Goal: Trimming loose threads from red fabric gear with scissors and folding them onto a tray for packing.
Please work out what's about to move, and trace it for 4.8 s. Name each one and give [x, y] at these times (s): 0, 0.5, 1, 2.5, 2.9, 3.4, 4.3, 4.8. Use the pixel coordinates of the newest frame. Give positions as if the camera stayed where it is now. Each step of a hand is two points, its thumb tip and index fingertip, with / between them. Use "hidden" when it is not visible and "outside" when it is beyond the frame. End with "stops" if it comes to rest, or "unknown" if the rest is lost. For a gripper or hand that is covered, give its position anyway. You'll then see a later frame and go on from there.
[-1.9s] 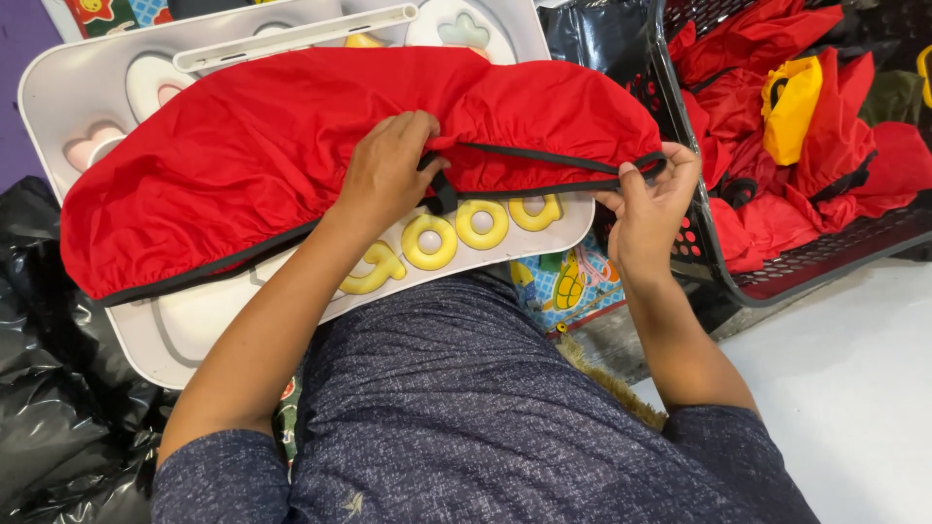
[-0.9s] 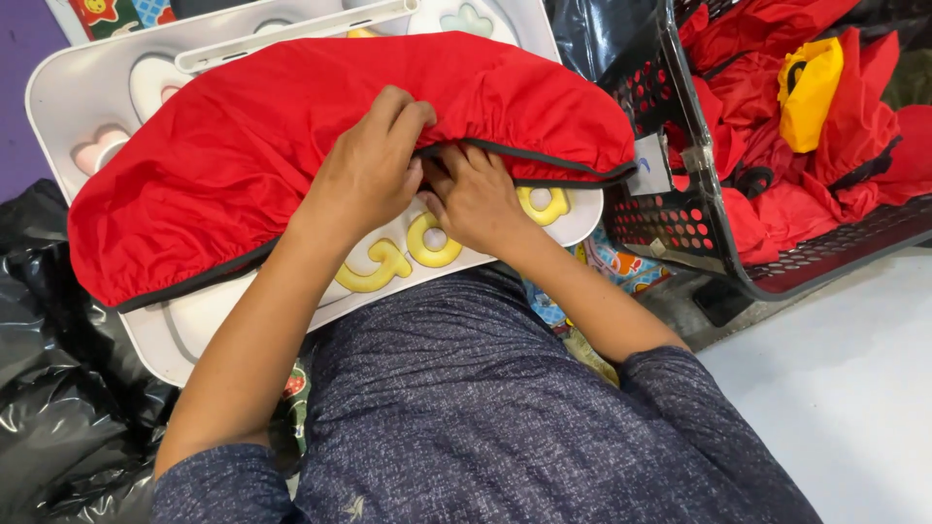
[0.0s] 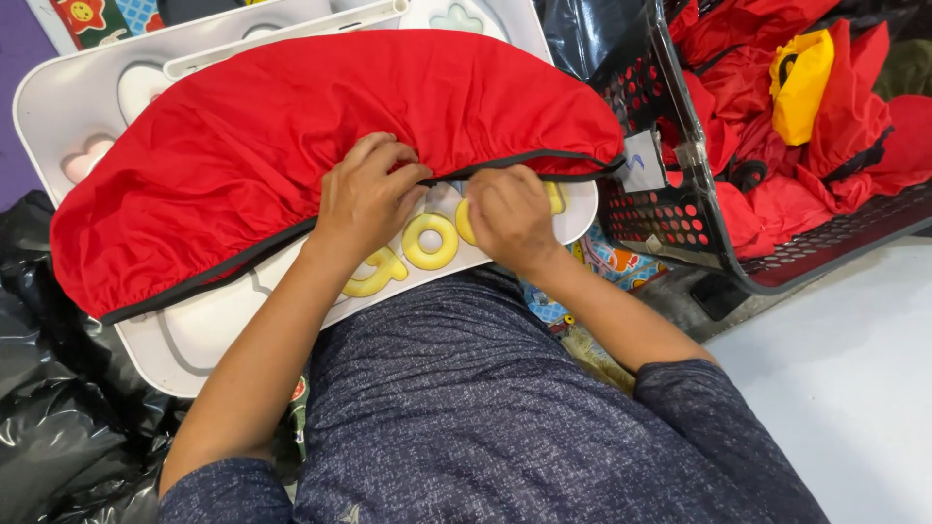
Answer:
red fabric cover with black trim: [335, 131] [317, 145] [331, 162] [279, 165] [286, 162] [296, 175] [285, 195] [276, 190]
left hand: [421, 184]/[421, 173] [422, 191]/[421, 177] [484, 228]/[488, 188] [156, 244]/[144, 246] [152, 239]/[156, 251] [144, 253]/[135, 255] [258, 239]/[201, 193] [144, 236]/[115, 232]
right hand: [474, 191]/[476, 186] [602, 142]/[618, 130] [493, 143]/[550, 117] [396, 189]/[382, 177] [405, 185]/[388, 180] [403, 247]/[395, 223] [376, 191]/[354, 150] [370, 251]/[339, 208]

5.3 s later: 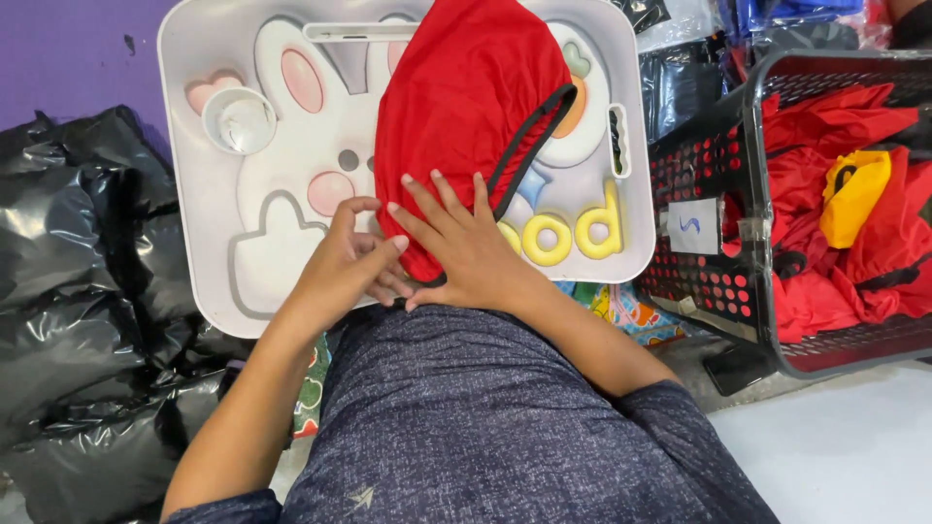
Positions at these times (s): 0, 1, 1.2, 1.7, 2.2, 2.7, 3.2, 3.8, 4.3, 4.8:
red fabric cover with black trim: [463, 124] [464, 134] [469, 133] [469, 111] [470, 107] [467, 105] [466, 100] [477, 91] [473, 88] [450, 137]
left hand: [402, 233]/[381, 205] [418, 263]/[434, 189] [427, 244]/[435, 192] [439, 178]/[439, 163] [441, 153]/[435, 153] [425, 148]/[427, 139] [409, 141]/[415, 124] [397, 145]/[400, 133] [411, 155]/[412, 146] [397, 167]/[403, 171]
right hand: [409, 303]/[393, 205] [484, 292]/[474, 244] [494, 280]/[486, 244] [504, 204]/[513, 147] [522, 149]/[528, 142] [516, 144]/[535, 145] [498, 188]/[495, 148] [488, 226]/[492, 152] [515, 183]/[513, 154] [500, 223]/[499, 186]

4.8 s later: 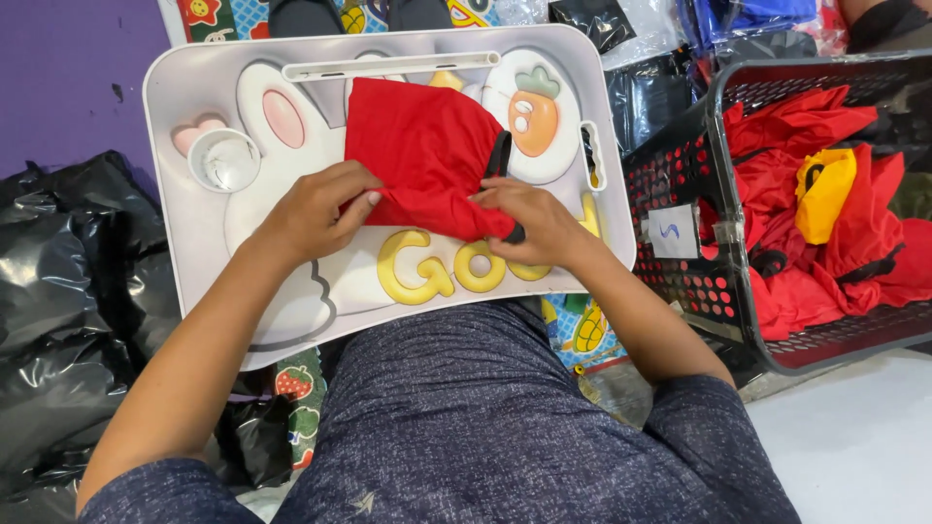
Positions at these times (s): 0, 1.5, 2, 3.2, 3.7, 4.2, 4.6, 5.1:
red fabric cover with black trim: [427, 157] [401, 113] [421, 113] [429, 143] [422, 153] [445, 148] [447, 148] [438, 162]
left hand: [376, 190]/[383, 193] [417, 197]/[422, 151] [386, 193]/[418, 179] [416, 221]/[433, 197] [421, 222]/[429, 192] [372, 223]/[386, 173] [376, 207]/[394, 171] [403, 224]/[406, 192]
right hand: [481, 236]/[477, 201] [455, 184]/[458, 171] [451, 178]/[471, 144] [489, 130]/[497, 115] [447, 144]/[443, 98] [408, 285]/[400, 184] [410, 273]/[403, 192] [457, 222]/[447, 187]

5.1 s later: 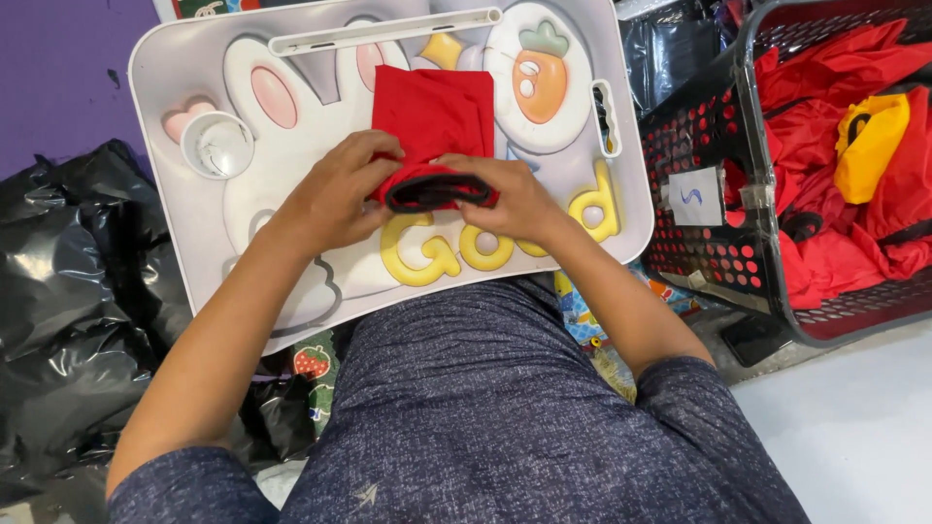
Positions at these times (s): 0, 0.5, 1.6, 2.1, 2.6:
left hand: [402, 205]/[402, 172] [386, 134]/[393, 137] [443, 167]/[430, 102] [436, 192]/[423, 104] [394, 150]/[399, 101]
right hand: [457, 201]/[444, 164] [463, 131]/[475, 101] [447, 171]/[437, 106] [445, 185]/[437, 110] [471, 127]/[453, 100]

